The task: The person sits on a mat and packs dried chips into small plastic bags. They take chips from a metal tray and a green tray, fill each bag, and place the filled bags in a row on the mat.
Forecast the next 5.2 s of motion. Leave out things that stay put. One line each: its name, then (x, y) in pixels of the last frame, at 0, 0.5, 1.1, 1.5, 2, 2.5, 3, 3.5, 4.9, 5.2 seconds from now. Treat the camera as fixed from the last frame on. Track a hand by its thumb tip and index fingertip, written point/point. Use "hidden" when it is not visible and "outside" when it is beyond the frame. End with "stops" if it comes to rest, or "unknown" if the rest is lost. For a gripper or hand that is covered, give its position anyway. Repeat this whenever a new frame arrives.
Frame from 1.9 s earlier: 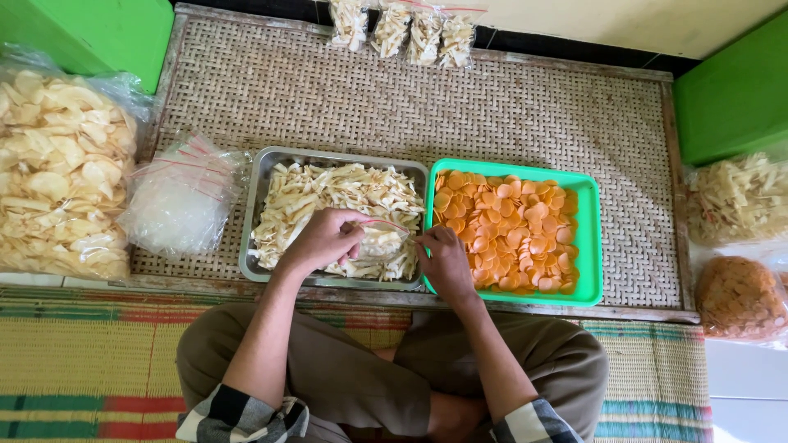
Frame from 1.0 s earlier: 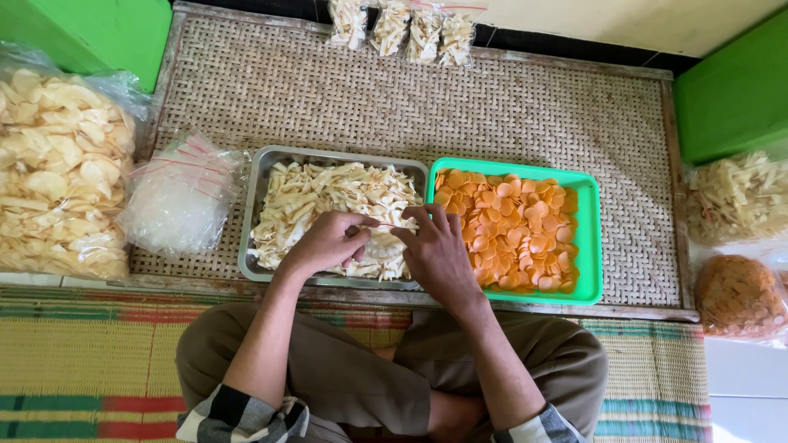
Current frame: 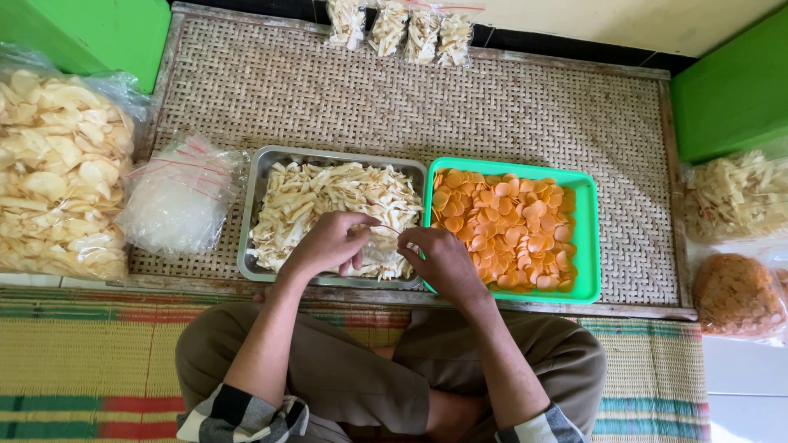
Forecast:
right hand: (403, 252)/(400, 248) (398, 260)/(403, 260) (423, 245)/(419, 230) (413, 260)/(406, 254) (400, 254)/(404, 251) (425, 227)/(421, 225) (400, 236)/(387, 233) (434, 242)/(425, 230) (397, 229)/(393, 231) (387, 233)/(383, 233)

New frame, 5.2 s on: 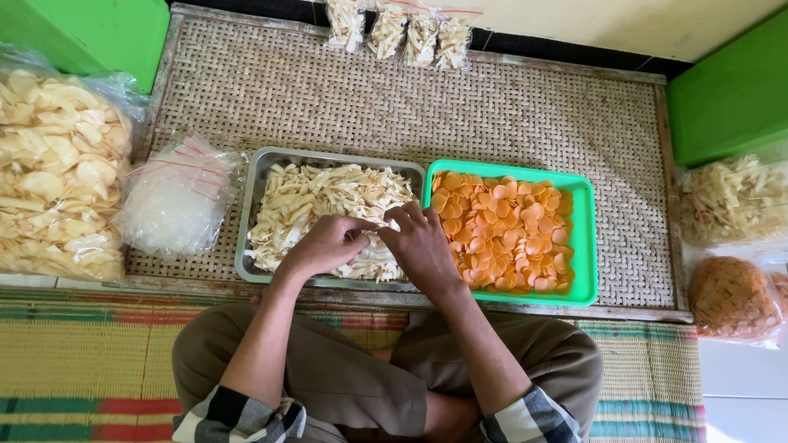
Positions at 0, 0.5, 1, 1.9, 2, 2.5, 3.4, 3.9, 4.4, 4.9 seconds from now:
pale chip strip: hidden hidden hidden hidden hidden (419, 238) (385, 227) (375, 227) hidden hidden
right hand: (386, 235)/(382, 235) (402, 251)/(377, 239) (419, 245)/(412, 241) (389, 275)/(396, 269) (392, 271)/(396, 270) (421, 242)/(421, 238) (384, 252)/(380, 234) (387, 256)/(377, 226) (379, 280)/(373, 279) (351, 275)/(351, 279)

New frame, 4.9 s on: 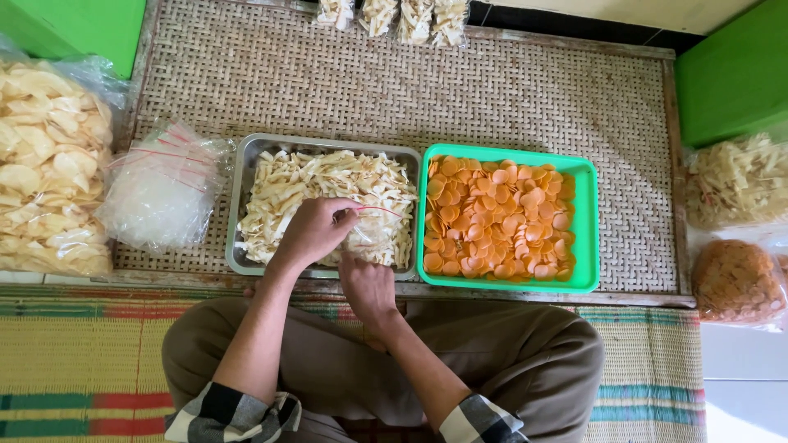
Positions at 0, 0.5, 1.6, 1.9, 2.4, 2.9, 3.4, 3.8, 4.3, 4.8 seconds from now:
small clear zip bag: (372, 231) (373, 233) (373, 240) (372, 240) (372, 243) (381, 243) (391, 243) stops
pale chip strip: hidden (396, 254) (377, 222) (379, 227) hidden hidden hidden hidden hidden hidden
left hand: (356, 219)/(364, 219) (357, 220)/(364, 219) (364, 226)/(364, 231) (366, 217)/(355, 237) (376, 240)/(374, 228) (371, 229)/(375, 225) (387, 223)/(391, 222) (387, 221)/(390, 223) (388, 228)/(392, 224) (395, 229)/(397, 229)
right hand: (347, 265)/(346, 269) (400, 252)/(400, 255) (398, 226)/(389, 227) (388, 248)/(383, 224) (379, 249)/(372, 239) (401, 235)/(402, 234) (405, 226)/(405, 222) (414, 227)/(407, 217) (410, 234)/(405, 227) (406, 236)/(408, 234)

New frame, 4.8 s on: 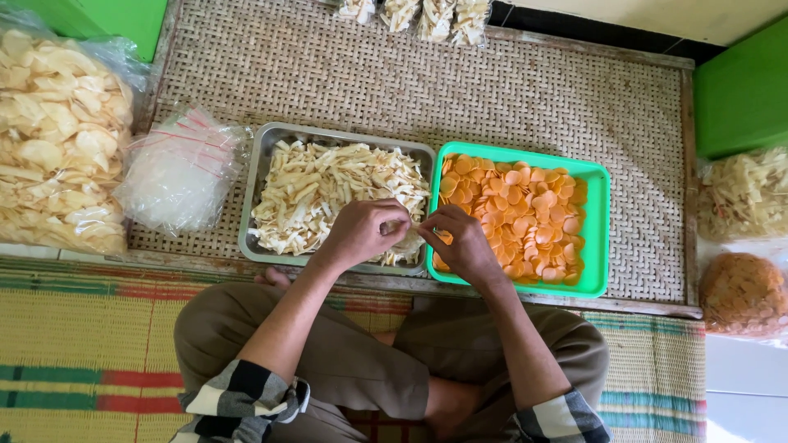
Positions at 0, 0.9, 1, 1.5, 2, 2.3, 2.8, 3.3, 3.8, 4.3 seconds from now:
small clear zip bag: (408, 242) (410, 244) (409, 244) (404, 242) (402, 237) (413, 237) (415, 234) (393, 228) (376, 227) (367, 228)
left hand: (408, 225)/(410, 224) (400, 220)/(402, 222) (401, 219)/(403, 221) (409, 219)/(403, 226) (407, 224)/(403, 231) (405, 232)/(401, 237) (398, 229)/(398, 231) (390, 219)/(394, 218) (401, 220)/(402, 207) (399, 221)/(402, 220)
right hand: (419, 232)/(421, 230) (431, 229)/(432, 231) (430, 229)/(433, 233) (408, 236)/(410, 234) (393, 253)/(406, 239) (421, 228)/(425, 217) (413, 228)/(411, 221) (421, 221)/(422, 224) (411, 217)/(416, 218) (406, 222)/(411, 225)

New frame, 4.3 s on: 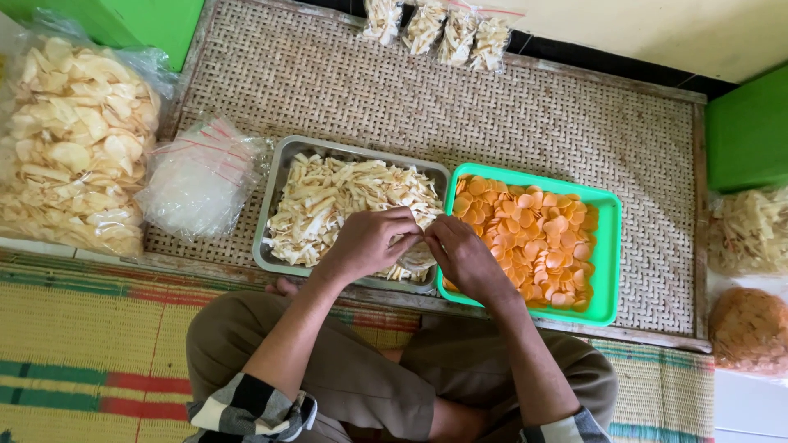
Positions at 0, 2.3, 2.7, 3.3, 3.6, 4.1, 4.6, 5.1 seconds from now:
small clear zip bag: (417, 252) (406, 49) (372, 57) stops
right hand: (423, 239)/(428, 242) (427, 83)/(431, 70) (437, 138)/(439, 129) (415, 299)/(414, 289) (419, 299)/(417, 291) (423, 297)/(424, 289) stops

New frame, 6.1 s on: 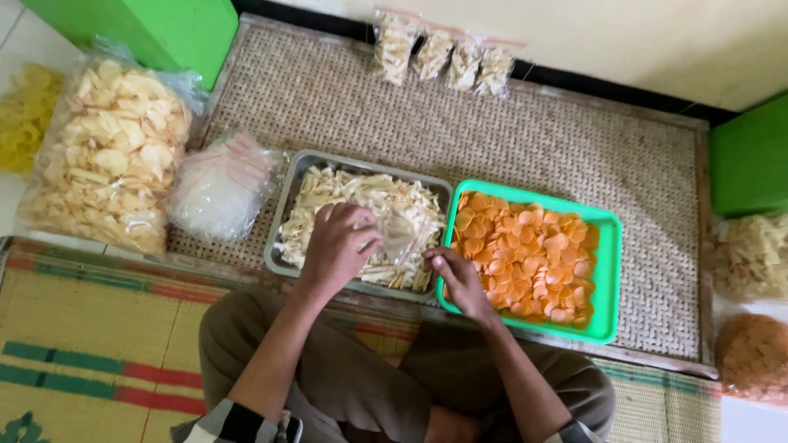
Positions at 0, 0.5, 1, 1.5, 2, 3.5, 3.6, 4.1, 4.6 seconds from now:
small clear zip bag: (404, 236) (414, 242) (404, 271) (419, 277) (415, 281) (402, 272) (401, 275) (412, 281) (410, 285)
pale chip strip: hidden hidden hidden hidden hidden (433, 258) (435, 261) (415, 276) hidden
left hand: (377, 245)/(377, 241) (406, 255)/(401, 243) (401, 268)/(400, 276) (397, 283)/(411, 257) (394, 281)/(402, 270) (391, 256)/(391, 260) (390, 258)/(390, 266) (403, 265)/(400, 269) (412, 269)/(417, 269)
right hand: (436, 258)/(425, 259) (427, 243)/(425, 252) (409, 271)/(416, 276) (429, 272)/(433, 273) (421, 279)/(426, 281) (438, 265)/(436, 261) (445, 264)/(443, 258) (422, 279)/(422, 274) (407, 288)/(413, 291)

